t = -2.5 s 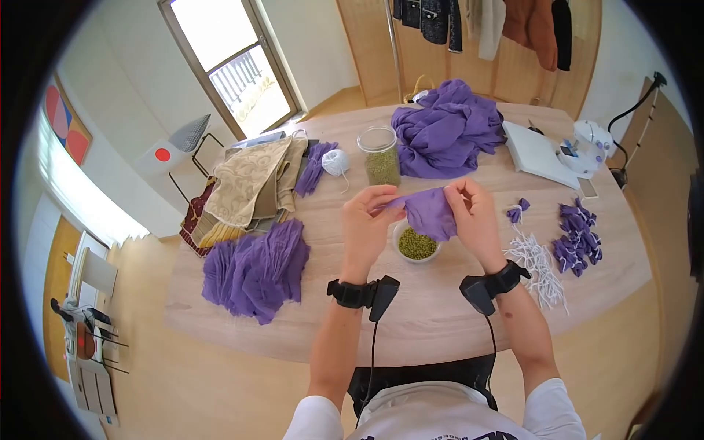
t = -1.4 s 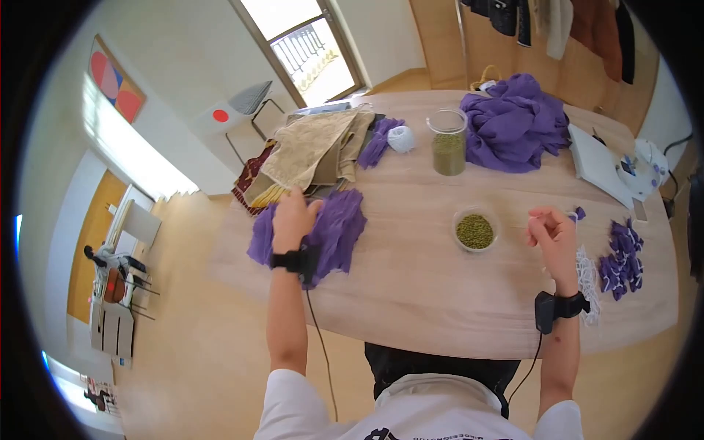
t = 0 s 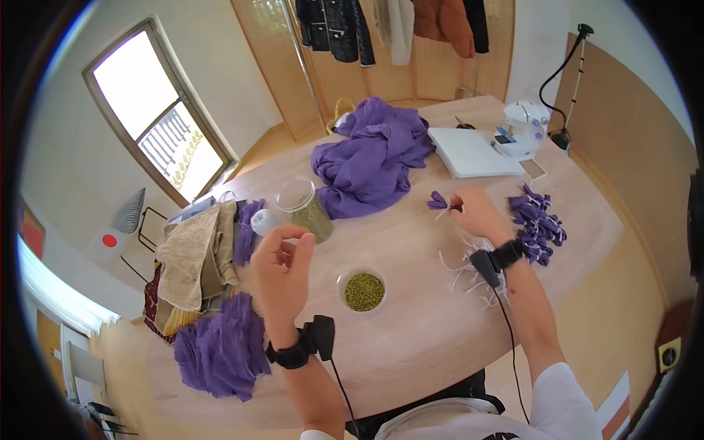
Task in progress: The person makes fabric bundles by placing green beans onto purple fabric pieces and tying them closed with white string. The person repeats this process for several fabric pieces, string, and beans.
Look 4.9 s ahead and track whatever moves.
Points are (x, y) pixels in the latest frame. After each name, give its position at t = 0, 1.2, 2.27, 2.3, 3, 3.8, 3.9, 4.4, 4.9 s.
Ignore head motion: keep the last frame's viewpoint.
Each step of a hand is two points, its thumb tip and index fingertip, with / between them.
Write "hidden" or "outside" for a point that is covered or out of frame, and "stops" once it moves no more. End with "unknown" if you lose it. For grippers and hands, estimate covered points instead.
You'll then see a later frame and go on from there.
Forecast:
purple fabric piece: (442, 202) (325, 232) (306, 229) (306, 230) (310, 226) (310, 229) (310, 229) (308, 237) (319, 248)
short white string: (444, 209) (329, 228) (317, 240) (317, 241) (322, 241) (321, 244) stops
left hand: (309, 238)/(307, 235) (326, 248)/(324, 231) (320, 250)/(320, 236) (320, 250)/(319, 236) (328, 251)/(324, 238) (329, 248)/(323, 237) (329, 248)/(323, 239) (327, 253)/(323, 242) (323, 253)/(316, 247)
right hand: (452, 212)/(451, 206) (341, 241)/(333, 235) (338, 250)/(335, 239) (338, 250)/(335, 238) (343, 247)/(341, 234) (343, 242)/(339, 232) (343, 242)/(339, 232) (340, 251)/(335, 239) (340, 246)/(342, 239)

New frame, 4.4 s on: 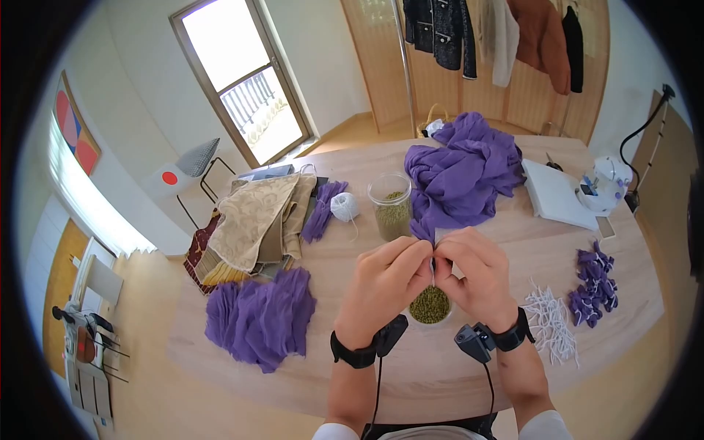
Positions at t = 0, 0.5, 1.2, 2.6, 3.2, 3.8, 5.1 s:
purple fabric piece: (428, 243) (435, 257) (447, 254) (426, 258) (531, 200) (634, 242) (439, 262)
short white string: (432, 262) (433, 256) (443, 247) (402, 244) (417, 246) (542, 297) hidden
left hand: (426, 261)/(428, 249) (421, 260)/(419, 253) (426, 253)/(424, 250) (371, 230)/(375, 231) (414, 254)/(415, 234) (536, 299)/(532, 283) (411, 285)/(415, 277)
right hand: (438, 262)/(441, 250) (439, 257)/(444, 251) (450, 242)/(449, 238) (435, 268)/(429, 249) (529, 213)/(527, 202) (629, 255)/(628, 242) (451, 239)/(453, 242)

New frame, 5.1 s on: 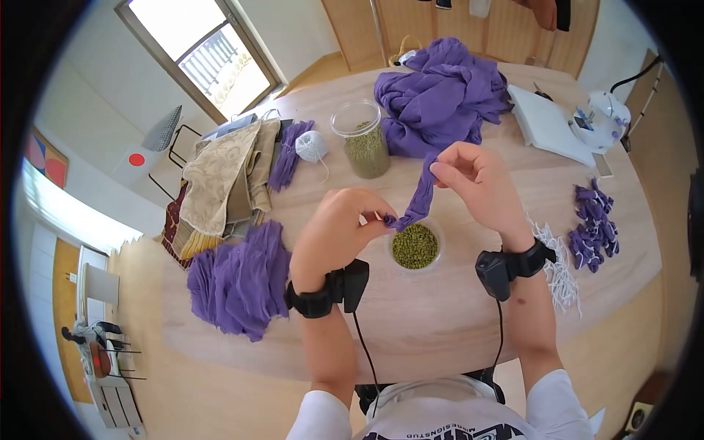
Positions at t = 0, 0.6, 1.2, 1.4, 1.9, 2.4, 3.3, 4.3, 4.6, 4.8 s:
purple fabric piece: (420, 198) (420, 222) (410, 213) (409, 209) (415, 197) (415, 197) (420, 198) (409, 205) (392, 206) (401, 203)
left hand: (388, 228)/(393, 217) (411, 234)/(398, 206) (406, 220)/(398, 207) (406, 224)/(395, 207) (416, 221)/(406, 208) (419, 219)/(411, 205) (415, 222)/(410, 203) (403, 196)/(397, 179) (406, 194)/(393, 192) (410, 194)/(398, 185)
right hand: (432, 169)/(435, 173) (425, 197)/(427, 196) (427, 191)/(428, 189) (428, 188)/(431, 185) (434, 181)/(438, 180) (438, 171)/(442, 168) (427, 187)/(428, 169) (417, 192)/(427, 173) (398, 222)/(414, 193) (401, 209)/(410, 197)

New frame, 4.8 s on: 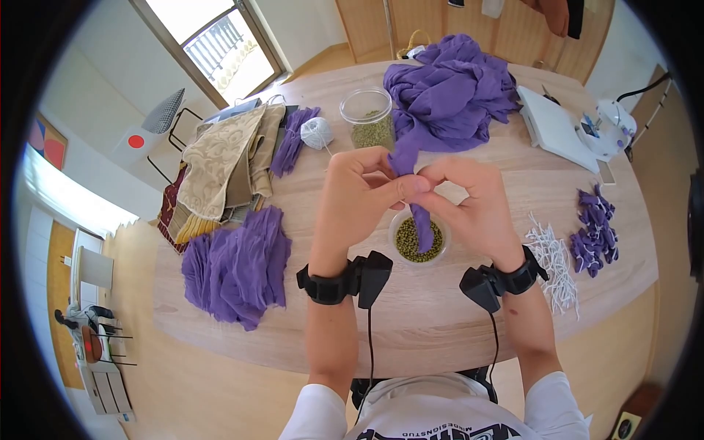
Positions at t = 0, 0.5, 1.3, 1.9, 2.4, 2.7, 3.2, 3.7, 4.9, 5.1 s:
purple fabric piece: (414, 192) (416, 190) (416, 188) (421, 184) (417, 163) (410, 171) (423, 173) (427, 181) (436, 190) (299, 213)
left hand: (424, 184)/(411, 174) (407, 172)/(390, 144) (410, 165)/(383, 132) (404, 168)/(381, 137) (366, 157)/(364, 131) (368, 161)/(368, 138) (386, 161)/(387, 141) (423, 206)/(410, 168) (405, 215)/(401, 204) (282, 221)/(281, 214)
right hand: (413, 198)/(423, 186) (425, 188)/(427, 182) (426, 175)/(423, 176) (429, 169)/(431, 170) (459, 143)/(460, 146) (450, 166)/(451, 157) (429, 182)/(426, 153) (427, 182)/(424, 172) (448, 159)/(441, 156) (454, 156)/(445, 157)

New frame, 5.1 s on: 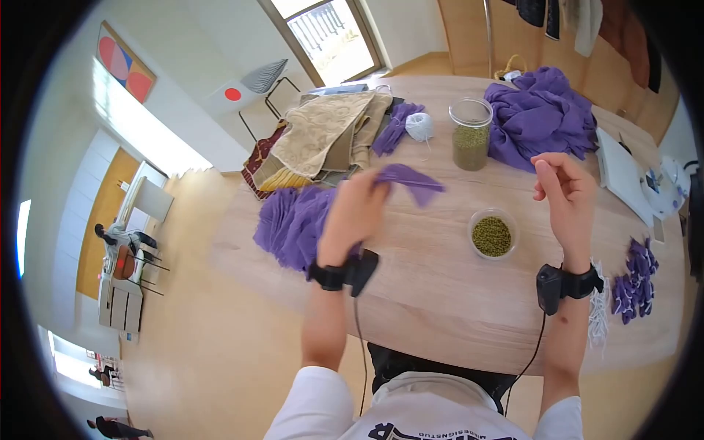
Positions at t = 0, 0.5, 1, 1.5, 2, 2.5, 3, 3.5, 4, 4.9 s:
purple fabric piece: (405, 181) (338, 211) hidden hidden hidden hidden hidden hidden hidden hidden
purple fabric bundle tied with white string: hidden hidden hidden (633, 283) (651, 232) (551, 173) (546, 166) (544, 187) (542, 196) (544, 194)
left hand: (389, 183)/(388, 179) (342, 198)/(327, 191) (482, 130)/(481, 140) (477, 133)/(474, 144) (525, 165)/(520, 166) (552, 196)/(548, 168) (536, 185)/(532, 162) (532, 181)/(537, 172) (528, 188)/(538, 180) (528, 187)/(536, 181)
right hand: (539, 163)/(532, 163) (552, 164)/(547, 159) (663, 223)/(662, 222) (637, 288)/(639, 281) (655, 231)/(653, 236) (557, 168)/(556, 175) (560, 166)/(558, 142) (554, 179)/(549, 168) (547, 182)/(542, 173) (548, 182)/(545, 169)

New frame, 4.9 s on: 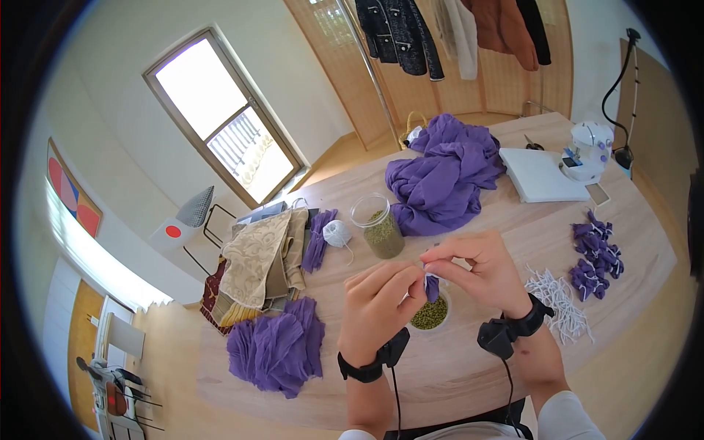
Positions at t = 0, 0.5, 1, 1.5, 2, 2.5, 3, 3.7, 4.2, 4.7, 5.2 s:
purple fabric bundle tied with white string: (431, 279) (430, 276) (426, 276) (430, 269) (431, 272) (430, 270) (433, 260) (437, 258) (427, 262) (421, 272) (422, 279)
left hand: (416, 279)/(417, 275) (417, 274)/(414, 267) (410, 272)/(412, 268) (415, 269)/(417, 257) (416, 270)/(418, 261) (416, 266)/(419, 262) (422, 258)/(420, 257) (427, 263)/(427, 256) (418, 258)/(416, 258) (408, 252)/(413, 251) (408, 250)/(409, 253)
right hand: (432, 267)/(425, 257) (438, 264)/(432, 256) (436, 273)/(433, 266) (439, 265)/(435, 256) (439, 271)/(440, 261) (435, 268)/(435, 257) (437, 263)/(436, 255) (435, 257)/(438, 252) (435, 255)/(435, 251) (441, 268)/(435, 264) (440, 271)/(444, 250)

